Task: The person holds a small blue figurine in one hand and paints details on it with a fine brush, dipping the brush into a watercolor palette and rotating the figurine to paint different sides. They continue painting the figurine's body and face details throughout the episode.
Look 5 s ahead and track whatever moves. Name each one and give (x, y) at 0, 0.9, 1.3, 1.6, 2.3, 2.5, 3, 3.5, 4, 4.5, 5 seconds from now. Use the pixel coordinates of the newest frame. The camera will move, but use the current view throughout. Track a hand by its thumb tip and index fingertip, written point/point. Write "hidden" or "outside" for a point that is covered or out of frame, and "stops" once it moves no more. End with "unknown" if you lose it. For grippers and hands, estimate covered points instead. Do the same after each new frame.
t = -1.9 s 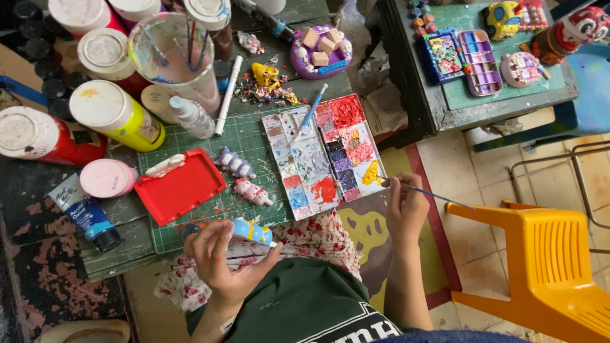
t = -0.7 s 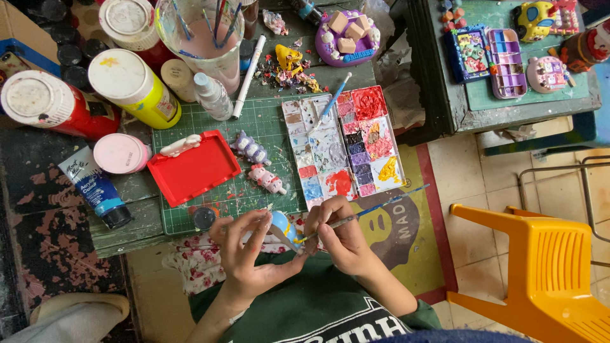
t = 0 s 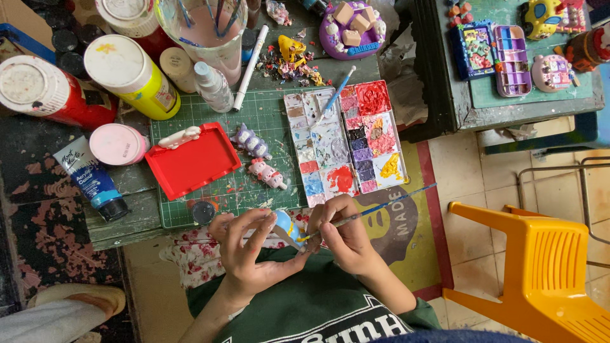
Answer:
long thin blue paintbrush: (369, 211) (372, 210) (372, 209) (374, 217) (380, 241) (379, 240) (380, 242) (381, 246) (380, 246) (380, 251) (379, 257)
left hand: (305, 248)/(273, 215) (307, 247)/(274, 218) (308, 249)/(274, 222) (302, 241)/(264, 231) (304, 245)/(267, 247) (302, 245)/(268, 245) (302, 246)/(269, 245) (302, 247)/(269, 246) (301, 244)/(270, 244) (302, 244)/(273, 240) (302, 245)/(270, 238)
right hand: (325, 225)/(328, 218) (326, 225)/(328, 219) (329, 222)/(331, 217) (338, 219)/(343, 216) (325, 237)/(337, 233) (322, 236)/(335, 231) (322, 237)/(335, 235) (324, 242)/(336, 239) stops

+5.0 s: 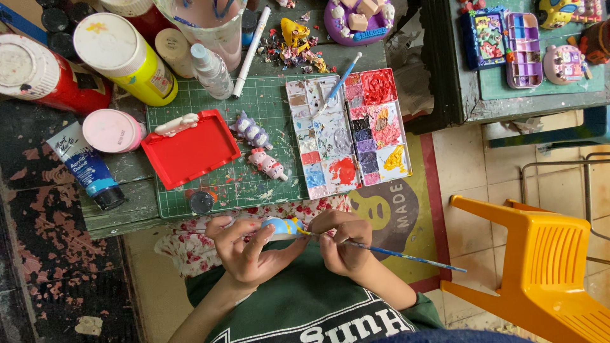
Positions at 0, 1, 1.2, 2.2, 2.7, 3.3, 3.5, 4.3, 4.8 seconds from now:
long thin blue paintbrush: (381, 251) (381, 252) (381, 251) (384, 245) (379, 235) (380, 232) (380, 232) (388, 222) (385, 247)
right hand: (323, 233)/(339, 233) (319, 234)/(335, 235) (318, 234)/(334, 236) (326, 230)/(340, 230) (324, 230)/(337, 229) (326, 228)/(339, 226) (326, 228)/(339, 226) (345, 223)/(355, 219) (325, 235)/(339, 235)

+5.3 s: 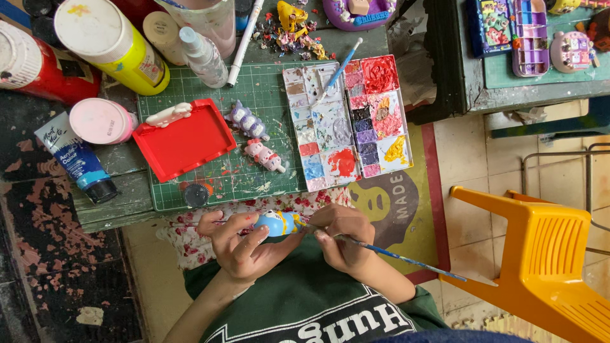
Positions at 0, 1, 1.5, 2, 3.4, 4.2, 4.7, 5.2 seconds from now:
blue and yellow figurine: (279, 223) (278, 222) (277, 223) (274, 214) (281, 219) (280, 217) (256, 206) (259, 194)
long thin blue paintbrush: (382, 252) (384, 254) (382, 253) (392, 218) (385, 245) (392, 258) (442, 197) (446, 179)
left hand: (299, 229)/(266, 229) (299, 230)/(267, 228) (299, 232)/(263, 229) (299, 229)/(251, 214) (297, 235)/(260, 226) (299, 233)/(259, 217) (206, 222)/(277, 182) (220, 191)/(268, 179)
right hand: (318, 228)/(330, 234) (320, 232)/(333, 236) (320, 235)/(334, 233) (355, 218)/(362, 214) (321, 230)/(336, 228) (334, 229)/(347, 231) (403, 174)/(408, 174) (410, 167)/(416, 168)

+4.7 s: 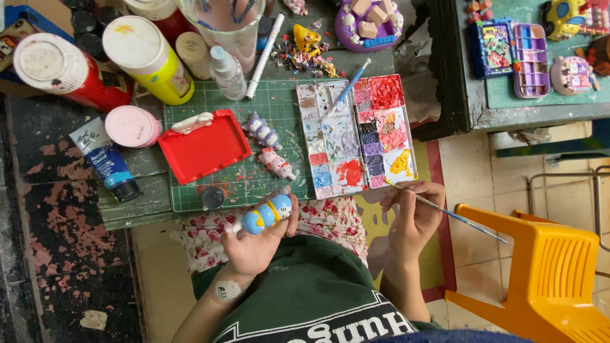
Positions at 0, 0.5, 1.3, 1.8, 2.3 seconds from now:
blue and yellow figurine: (266, 214) (269, 203) (272, 206) (279, 206) (298, 229)
long thin blue paintbrush: (446, 212) (450, 195) (446, 191) (457, 195) (384, 209)
left hand: (219, 227)/(287, 193) (232, 198)/(278, 190) (233, 202)/(279, 196) (239, 204)/(289, 197) (257, 226)/(303, 212)
right hand: (409, 189)/(413, 189) (415, 182)/(421, 184) (419, 174)/(421, 176) (416, 177)/(422, 174) (336, 217)/(335, 216)

